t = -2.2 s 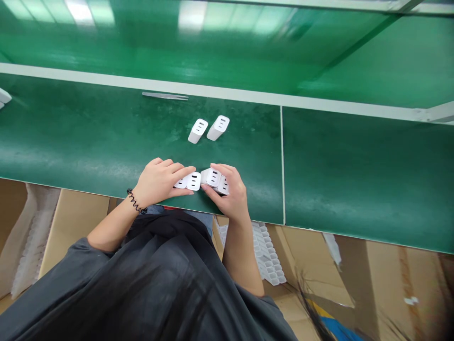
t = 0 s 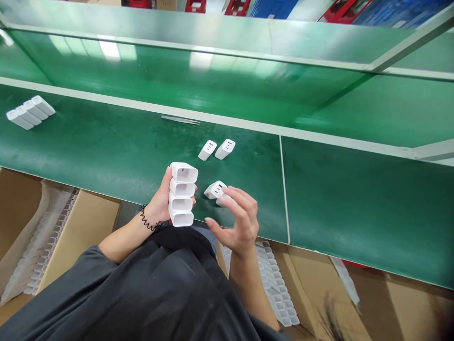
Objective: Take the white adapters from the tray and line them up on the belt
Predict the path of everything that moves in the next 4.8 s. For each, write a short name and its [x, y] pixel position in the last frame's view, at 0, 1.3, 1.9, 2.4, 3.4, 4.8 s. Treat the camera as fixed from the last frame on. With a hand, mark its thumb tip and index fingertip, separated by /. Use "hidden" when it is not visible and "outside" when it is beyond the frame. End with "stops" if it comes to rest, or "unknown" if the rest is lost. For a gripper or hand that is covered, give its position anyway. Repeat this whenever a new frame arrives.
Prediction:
bunch of four white adapters: [182, 194] [179, 189] [180, 188] [133, 180] hidden outside
left hand: [169, 161]/[191, 182] [178, 200]/[182, 174] [178, 200]/[181, 178] [118, 178]/[140, 172] unknown
right hand: [205, 213]/[218, 197] [184, 198]/[177, 178] [205, 201]/[198, 199] [179, 207]/[172, 207] [114, 198]/[110, 193] unknown

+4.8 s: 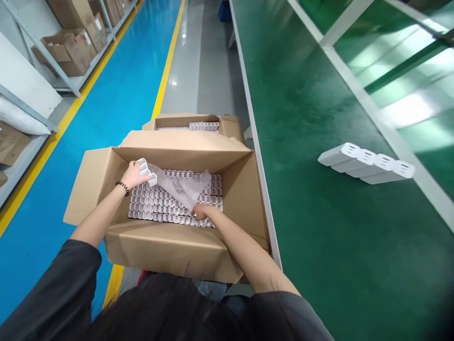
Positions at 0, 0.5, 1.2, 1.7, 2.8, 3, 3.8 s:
bunch of four white adapters: [147, 171] [161, 188] [153, 198] [156, 193] [156, 194] [157, 194] [143, 181]
left hand: [150, 177]/[143, 165] [166, 188]/[163, 186] [153, 193]/[149, 192] [155, 190]/[153, 185] [156, 192]/[154, 185] [157, 191]/[154, 185] [146, 182]/[139, 180]

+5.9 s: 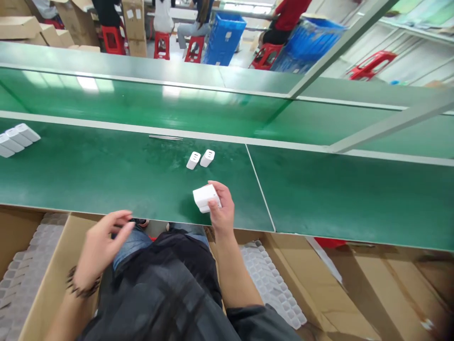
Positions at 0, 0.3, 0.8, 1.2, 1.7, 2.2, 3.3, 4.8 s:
pair of white adapters: [206, 198] [186, 206] [142, 213] [132, 226] [129, 232] [125, 232] [127, 220] outside
left hand: [130, 226]/[127, 216] [181, 221]/[184, 210] [150, 212]/[147, 208] [124, 216]/[136, 213] [120, 220]/[137, 227] [118, 218]/[132, 228] [126, 234]/[122, 233] [13, 324]/[4, 336]
right hand: [208, 198]/[208, 184] [198, 191]/[178, 190] [176, 204]/[154, 203] [162, 208]/[154, 207] [157, 213]/[151, 212] [154, 226]/[147, 216] [124, 213]/[123, 208] [112, 216]/[99, 204]

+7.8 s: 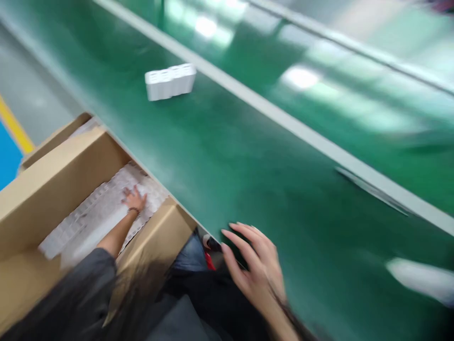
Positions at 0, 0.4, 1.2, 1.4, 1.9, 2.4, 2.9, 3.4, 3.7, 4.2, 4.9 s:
pair of white adapters: [423, 279] [423, 279] [423, 279] [423, 279] [410, 274] [336, 197] [244, 151] [235, 155] [234, 155] [238, 153] [238, 152]
bunch of three white adapters: [165, 83] [165, 83] [165, 83] [165, 83] [165, 83] [165, 83] [157, 77] [156, 75] [154, 72] [227, 98] [240, 115]
thin white foam sheet: [103, 216] [106, 254] stops

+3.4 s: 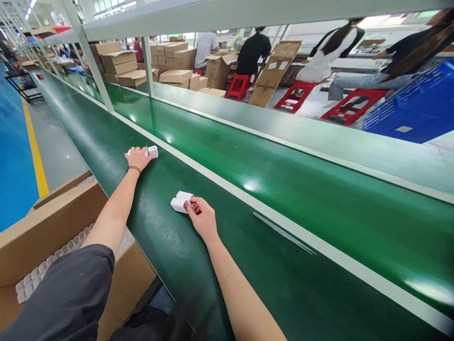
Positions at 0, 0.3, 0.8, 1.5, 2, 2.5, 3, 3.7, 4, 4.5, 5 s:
pair of white adapters: [182, 202] [182, 202] [183, 201] [183, 200] [187, 195] [193, 191] [192, 188] [191, 197] [189, 198] [182, 186] [183, 180]
bunch of three white adapters: [140, 152] [138, 151] [164, 169] [172, 178] [170, 177] [170, 174] [170, 174] [170, 174] [174, 182] [170, 175] [164, 174]
left hand: [153, 154]/[148, 149] [149, 153]/[147, 149] [158, 152]/[167, 151] [179, 177]/[181, 170] [181, 185]/[184, 171] [193, 199]/[194, 176] [194, 190]/[197, 177] [193, 203]/[198, 191] [180, 201]/[187, 169] [171, 179]/[176, 170] [165, 180]/[171, 169]
right hand: [187, 203]/[188, 205] [187, 204]/[187, 205] [188, 201]/[190, 203] [188, 203]/[188, 203] [193, 199]/[193, 199] [197, 198]/[197, 195] [195, 200]/[192, 197] [193, 204]/[197, 186] [189, 203]/[193, 186] [180, 192]/[185, 177] [177, 183]/[186, 170]

